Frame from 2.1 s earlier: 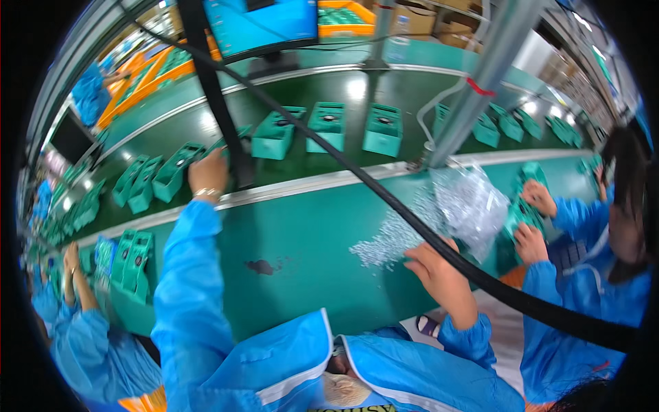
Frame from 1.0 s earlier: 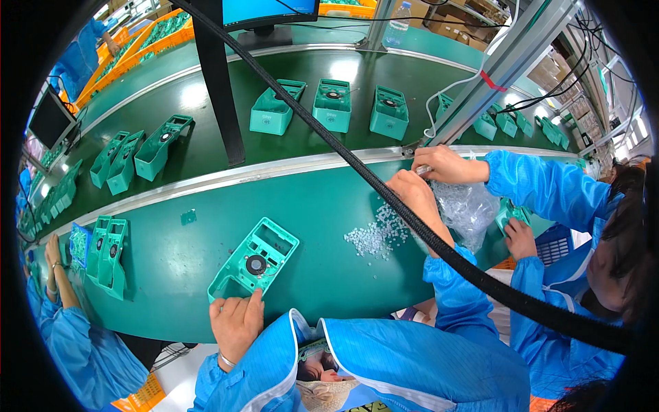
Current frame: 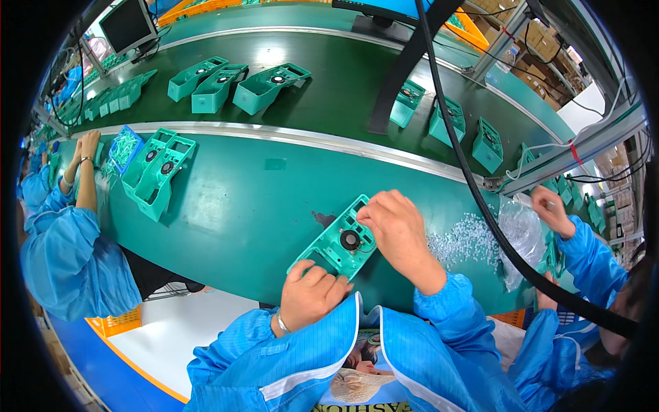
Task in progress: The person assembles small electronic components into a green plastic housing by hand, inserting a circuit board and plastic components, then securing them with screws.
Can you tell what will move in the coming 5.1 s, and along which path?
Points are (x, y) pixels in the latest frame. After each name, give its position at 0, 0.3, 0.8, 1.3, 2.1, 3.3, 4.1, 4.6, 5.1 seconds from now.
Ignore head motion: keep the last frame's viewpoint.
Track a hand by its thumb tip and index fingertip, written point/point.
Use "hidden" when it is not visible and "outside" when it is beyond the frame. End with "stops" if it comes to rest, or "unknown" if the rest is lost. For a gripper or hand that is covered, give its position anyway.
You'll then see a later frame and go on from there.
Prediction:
green plastic housing with fan: (338, 243) (334, 246) (331, 247) (342, 241) (337, 243) (320, 249) (395, 93) (389, 107) (389, 107)
green plastic housing with fan: (271, 88) (271, 88) (271, 88) (271, 88) (271, 88) (271, 88) (271, 88) (291, 90) (292, 184)
left hand: (346, 286)/(343, 279) (347, 290)/(344, 282) (345, 295)/(343, 286) (327, 288)/(325, 280) (323, 289)/(322, 281) (324, 286)/(322, 282) (371, 106)/(367, 91) (282, 106)/(273, 105) (273, 226)/(262, 229)
right hand: (363, 223)/(364, 221) (356, 218)/(356, 217) (349, 229)/(347, 222) (394, 225)/(391, 209) (447, 228)/(446, 226) (345, 262)/(346, 261) (464, 240)/(466, 239) (440, 224)/(445, 225) (446, 221)/(449, 221)

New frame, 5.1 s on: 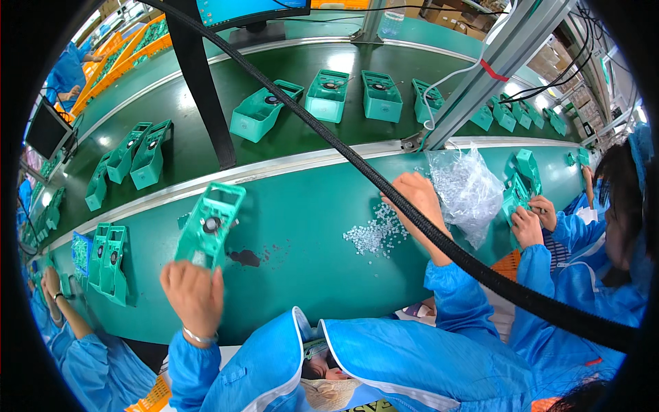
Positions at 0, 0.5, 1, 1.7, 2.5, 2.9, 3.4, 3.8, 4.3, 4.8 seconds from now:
green plastic housing with fan: (209, 229) (244, 277) (257, 293) (251, 289) (260, 284) (258, 285) (244, 290) (241, 291) stops
left hand: (215, 271)/(206, 278) (259, 319)/(251, 326) (281, 329)/(273, 332) (278, 336)/(273, 329) (268, 338)/(263, 330) (269, 339)/(265, 332) (266, 330)/(261, 329) (267, 328)/(263, 327) stops
right hand: (385, 198)/(389, 197) (379, 207)/(377, 206) (269, 257)/(268, 256) (265, 278)/(255, 265) (387, 203)/(388, 199) (387, 201)/(388, 201) (288, 291)/(284, 287) (290, 293)/(282, 291) (289, 293)/(284, 289) (286, 288)/(285, 285)

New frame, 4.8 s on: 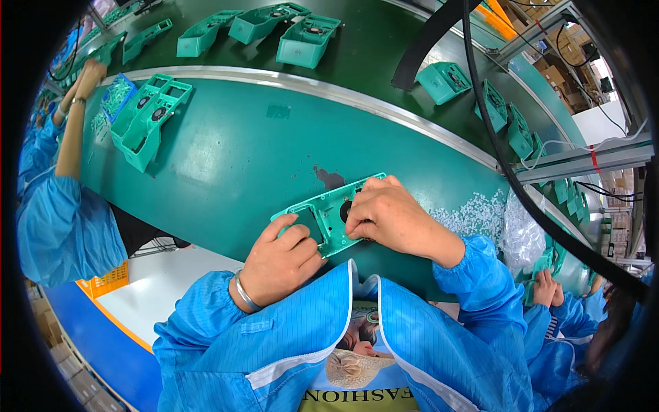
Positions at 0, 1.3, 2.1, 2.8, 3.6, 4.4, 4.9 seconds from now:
green plastic housing with fan: (329, 217) (420, 67) stops
green plastic housing with fan: (309, 40) (329, 50) (346, 174) (341, 192) (322, 212) (316, 211) (316, 211)
left hand: (314, 265)/(309, 261) (302, 73)/(290, 74) (292, 224)/(287, 220) (296, 241)/(291, 237) (306, 265)/(303, 257) stops
right hand: (354, 236)/(354, 232) (453, 209)/(456, 207) (454, 205)/(455, 204) (451, 206)/(454, 203) (416, 183)/(415, 180) (416, 183)/(417, 182) (419, 185)/(421, 182)

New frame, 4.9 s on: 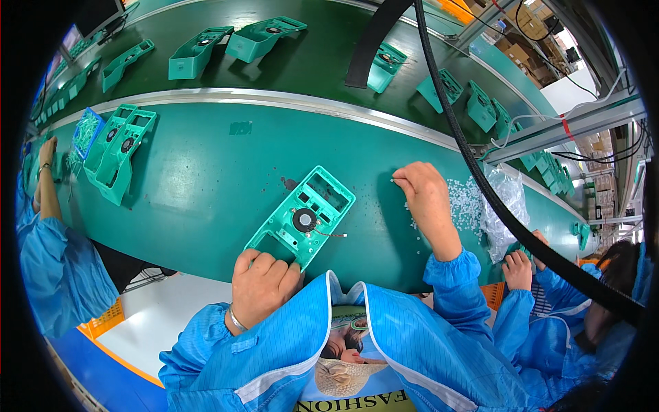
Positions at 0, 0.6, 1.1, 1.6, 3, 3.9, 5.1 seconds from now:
right hand: (398, 180)/(400, 177) (396, 181)/(398, 175) (395, 181)/(396, 178) (317, 194)/(317, 191) (410, 198)/(415, 195) (417, 200)/(415, 197) (324, 232)/(324, 229)

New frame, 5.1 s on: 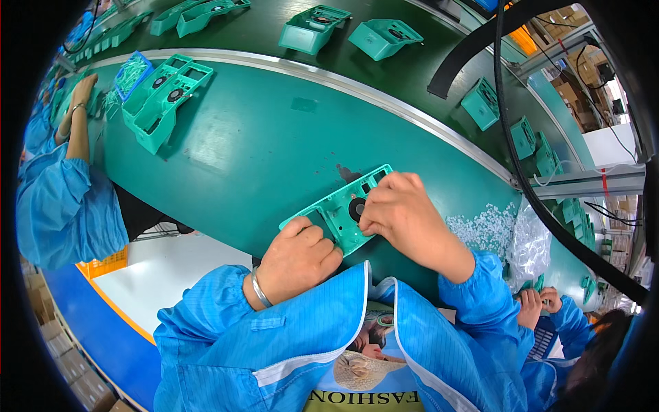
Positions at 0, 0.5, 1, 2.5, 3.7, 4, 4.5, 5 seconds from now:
green plastic housing with fan: (340, 214) (401, 152) (459, 83) (482, 104) stops
green plastic housing with fan: (384, 38) (384, 38) (384, 38) (348, 207) (339, 216) (341, 213) (347, 214) (349, 216)
left hand: (328, 263)/(335, 254) (376, 192)/(368, 190) (443, 75)/(439, 58) (329, 264)/(332, 256) (321, 275)/(328, 266) (321, 271)/(325, 261) (319, 273)/(322, 261) (323, 274)/(327, 266)
right hand: (368, 230)/(369, 228) (444, 224)/(452, 209) (467, 227)/(471, 223) (447, 213)/(448, 209) (350, 208)/(352, 198) (355, 207)/(353, 197) (453, 216)/(457, 214) (456, 218)/(458, 217)

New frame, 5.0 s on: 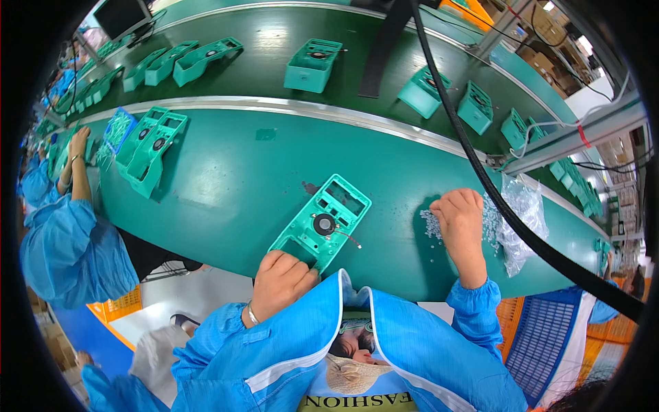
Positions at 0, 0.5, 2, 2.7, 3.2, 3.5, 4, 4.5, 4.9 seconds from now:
green plastic housing with fan: (320, 226) (312, 227) (311, 230) (307, 231) (307, 230) (309, 229) (307, 227) (380, 154) (401, 72)
left hand: (311, 285)/(312, 276) (306, 279)/(308, 273) (309, 281)/(310, 273) (310, 281)/(311, 275) (309, 282)/(310, 273) (308, 282)/(311, 271) (310, 280)/(310, 272) (370, 195)/(364, 195) (414, 101)/(401, 89)
right hand: (436, 211)/(437, 209) (355, 227)/(357, 222) (337, 197)/(337, 194) (328, 192)/(328, 188) (325, 194)/(325, 190) (328, 193)/(325, 189) (345, 205)/(328, 196) (428, 213)/(423, 185) (449, 251)/(453, 232)

